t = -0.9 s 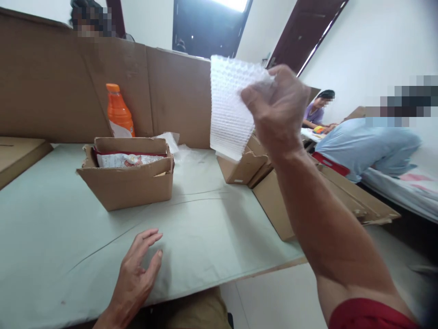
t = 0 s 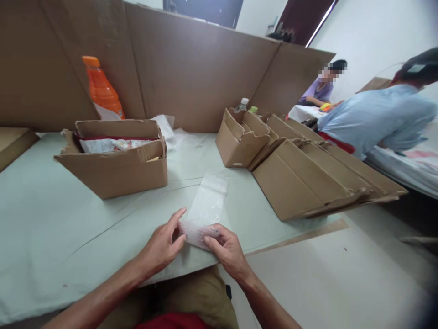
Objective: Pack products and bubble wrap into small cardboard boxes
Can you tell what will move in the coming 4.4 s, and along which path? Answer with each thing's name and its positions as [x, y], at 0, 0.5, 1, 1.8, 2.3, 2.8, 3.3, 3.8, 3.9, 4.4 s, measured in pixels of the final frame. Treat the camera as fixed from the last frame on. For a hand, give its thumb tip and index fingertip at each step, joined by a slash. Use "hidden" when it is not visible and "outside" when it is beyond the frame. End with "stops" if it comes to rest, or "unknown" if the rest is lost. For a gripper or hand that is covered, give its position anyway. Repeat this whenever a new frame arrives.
bubble wrap strip: [204, 212] [208, 208] [200, 223] [195, 233] [185, 245] [181, 234] [174, 265] [172, 121] [140, 106] [121, 155]
left hand: [182, 234]/[185, 209] [187, 225]/[193, 207] [180, 243]/[189, 225] [176, 243]/[182, 223] [167, 259]/[176, 231] [162, 249]/[155, 223] [169, 267]/[169, 227] [134, 213]/[142, 202] [138, 218]/[147, 208] [149, 217]/[155, 216]
right hand: [206, 236]/[204, 233] [210, 245]/[202, 238] [216, 253]/[210, 245] [208, 251]/[203, 240] [199, 255]/[191, 245] [190, 247]/[183, 235] [182, 267]/[178, 253] [176, 130]/[179, 134] [149, 113]/[152, 116] [130, 152]/[133, 156]

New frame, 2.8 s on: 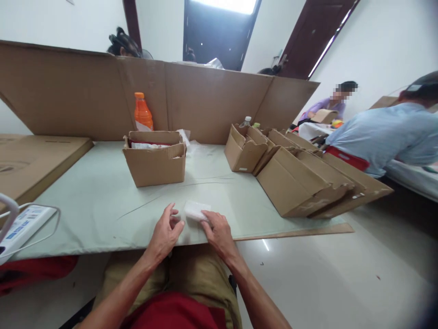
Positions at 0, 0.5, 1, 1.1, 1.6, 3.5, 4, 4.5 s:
small cardboard box with white and blue snack bags: [156, 160] [156, 160] [156, 160] [156, 160] [156, 160] [89, 140] [43, 123] [55, 119]
bubble wrap strip: [196, 211] [192, 228] [198, 130] [177, 122] [158, 156] hidden hidden hidden
left hand: [182, 219]/[176, 203] [187, 230]/[187, 207] [161, 195]/[167, 189] [163, 200]/[170, 194] [169, 204]/[175, 203] [97, 171]/[60, 163] [59, 144]/[8, 136] [69, 141]/[28, 131]
right hand: [202, 223]/[197, 214] [197, 230]/[194, 224] [198, 134]/[199, 137] [181, 125]/[182, 127] [161, 152]/[163, 155] [137, 164]/[141, 154] [144, 166]/[142, 161] [144, 165]/[142, 162]

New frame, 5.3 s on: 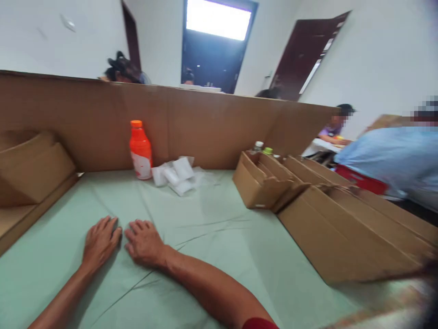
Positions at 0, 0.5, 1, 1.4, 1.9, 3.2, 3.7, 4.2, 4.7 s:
small cardboard box with red snack packets: [259, 183] [259, 183] [258, 185] [255, 239] [223, 229] [164, 207] [160, 209] [159, 209] [164, 212]
bubble wrap piece: hidden hidden hidden hidden hidden [223, 183] [223, 212] [218, 211] [235, 207]
left hand: [118, 228]/[120, 220] [189, 265]/[187, 241] outside [187, 268]/[183, 239] [195, 253]/[189, 229] [149, 229]/[138, 224] [146, 235]/[127, 223] [146, 239]/[130, 226] [141, 239]/[115, 223]
right hand: [125, 246]/[126, 236] [211, 245]/[205, 235] [262, 184]/[258, 186] [360, 262]/[351, 250] [260, 242]/[248, 240] [237, 186]/[236, 188] [241, 214]/[240, 206] [234, 218]/[228, 212] [245, 210]/[247, 219]

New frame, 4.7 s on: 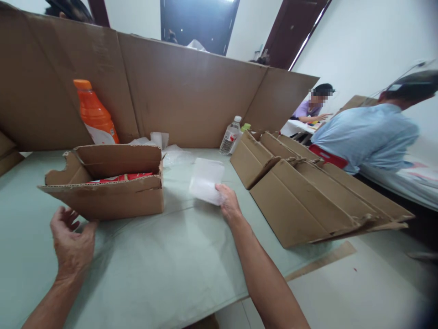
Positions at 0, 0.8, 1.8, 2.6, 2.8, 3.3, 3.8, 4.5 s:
bubble wrap piece: [207, 180] [198, 195] [196, 224] [194, 213] [194, 235] [198, 243] [199, 261] [188, 166]
left hand: [99, 218]/[64, 203] [186, 209]/[182, 187] [177, 247]/[189, 244] [183, 231]/[188, 210] [179, 250]/[190, 231] [184, 233]/[190, 223] [184, 251]/[188, 224] [75, 215]/[84, 207]
right hand: [216, 183]/[218, 192] [207, 197]/[211, 202] [202, 198]/[200, 201] [200, 235]/[190, 230] [201, 250]/[190, 243] [200, 242]/[202, 227] [201, 260]/[198, 230] [183, 174]/[187, 165]

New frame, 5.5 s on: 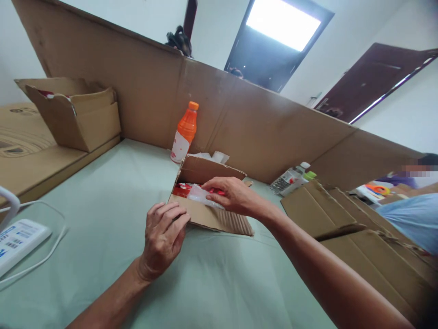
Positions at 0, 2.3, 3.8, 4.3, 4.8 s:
small cardboard box with red snack packets: [211, 196] [213, 208] hidden outside outside
left hand: [180, 221]/[190, 218] [183, 240]/[165, 192] unknown
right hand: [204, 196]/[199, 193] [223, 231]/[225, 219] [166, 209]/[166, 195] [166, 209]/[164, 198] [165, 207]/[163, 200]

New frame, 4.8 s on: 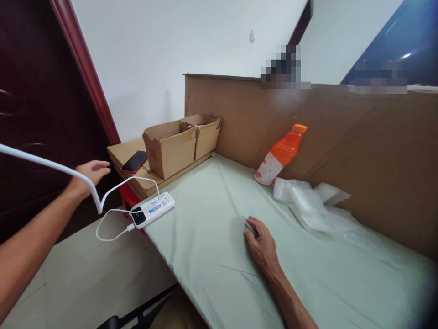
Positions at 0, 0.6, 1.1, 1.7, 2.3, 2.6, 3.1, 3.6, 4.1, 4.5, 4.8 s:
left hand: [113, 164]/[110, 163] [143, 166]/[132, 157] [147, 160]/[136, 156] [145, 162]/[136, 155] [145, 165]/[136, 156] [144, 164]/[135, 154] [142, 164]/[137, 148] stops

